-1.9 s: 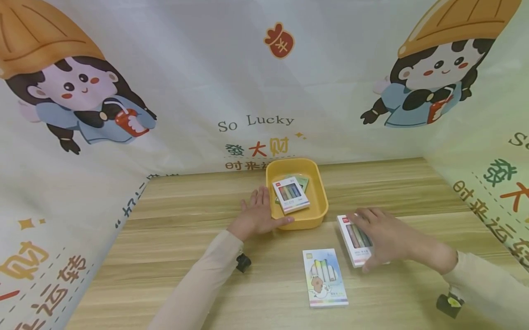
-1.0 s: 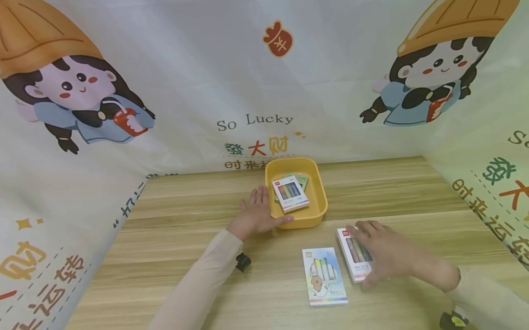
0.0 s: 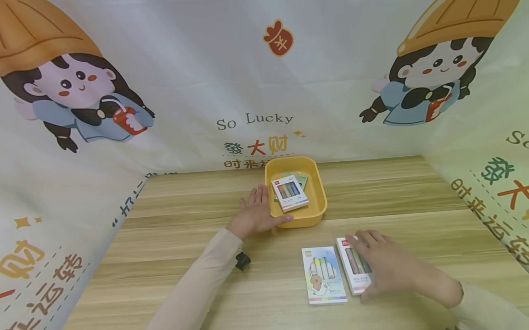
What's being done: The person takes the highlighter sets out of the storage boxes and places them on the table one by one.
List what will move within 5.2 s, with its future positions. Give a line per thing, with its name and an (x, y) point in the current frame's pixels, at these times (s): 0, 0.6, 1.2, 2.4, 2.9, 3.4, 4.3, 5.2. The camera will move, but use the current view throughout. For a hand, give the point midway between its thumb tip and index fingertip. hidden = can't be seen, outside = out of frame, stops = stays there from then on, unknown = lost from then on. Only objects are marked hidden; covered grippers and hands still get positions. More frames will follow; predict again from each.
right hand: (340, 258) (339, 263) (338, 265) (337, 266) (337, 267) (336, 268) (337, 258) (328, 236)

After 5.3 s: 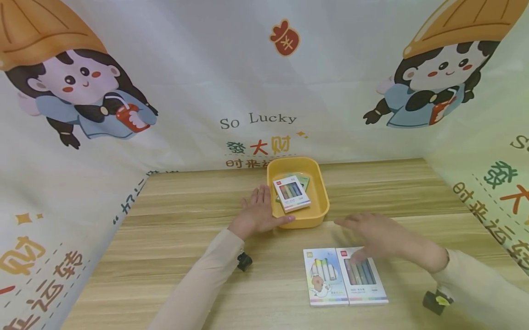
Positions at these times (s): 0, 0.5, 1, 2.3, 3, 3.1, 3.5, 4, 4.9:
right hand: (330, 235) (323, 218) (314, 206) (295, 192) (288, 191) stops

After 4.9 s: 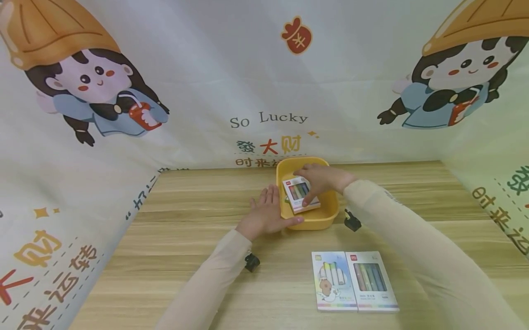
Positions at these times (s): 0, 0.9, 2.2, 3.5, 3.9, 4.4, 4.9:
white windowed highlighter box with red logo: (301, 193) (302, 194) (302, 194) (302, 194) (302, 192) (303, 189) (304, 183)

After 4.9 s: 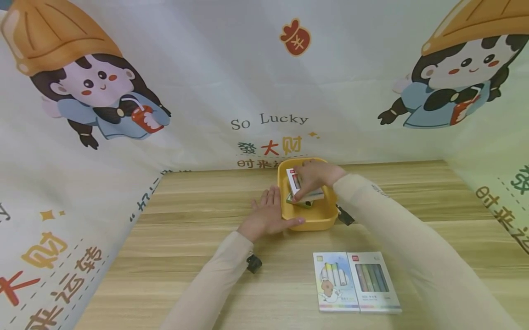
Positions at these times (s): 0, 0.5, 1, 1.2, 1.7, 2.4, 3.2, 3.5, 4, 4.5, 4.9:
white windowed highlighter box with red logo: (305, 183) (307, 183) (309, 183) (310, 184) (315, 185) (321, 189) (331, 191) (334, 192) (340, 194) (353, 192) (362, 197)

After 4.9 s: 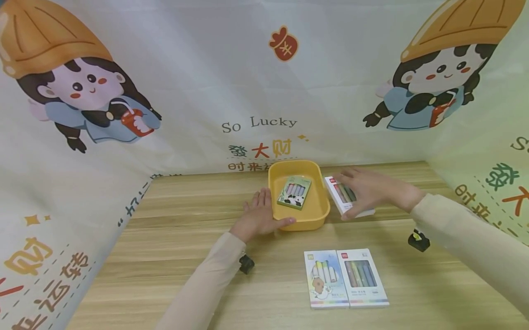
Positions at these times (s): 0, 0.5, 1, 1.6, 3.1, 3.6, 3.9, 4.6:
white windowed highlighter box with red logo: (350, 196) (362, 204) (370, 210) (381, 221) (397, 245) (398, 254) (398, 259) (399, 269)
right hand: (326, 193) (338, 201) (345, 207) (356, 219) (367, 239) (369, 247) (368, 252) (369, 262)

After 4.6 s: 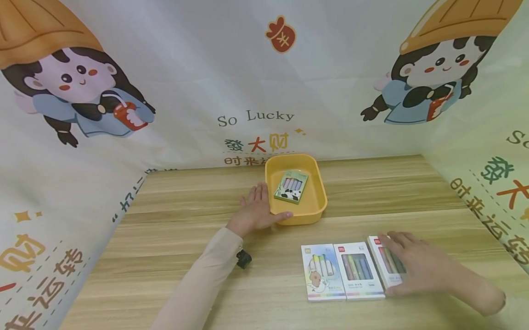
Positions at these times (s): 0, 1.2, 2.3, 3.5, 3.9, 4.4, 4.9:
right hand: (366, 256) (364, 260) (364, 260) (365, 262) (365, 251) (358, 237) (340, 218)

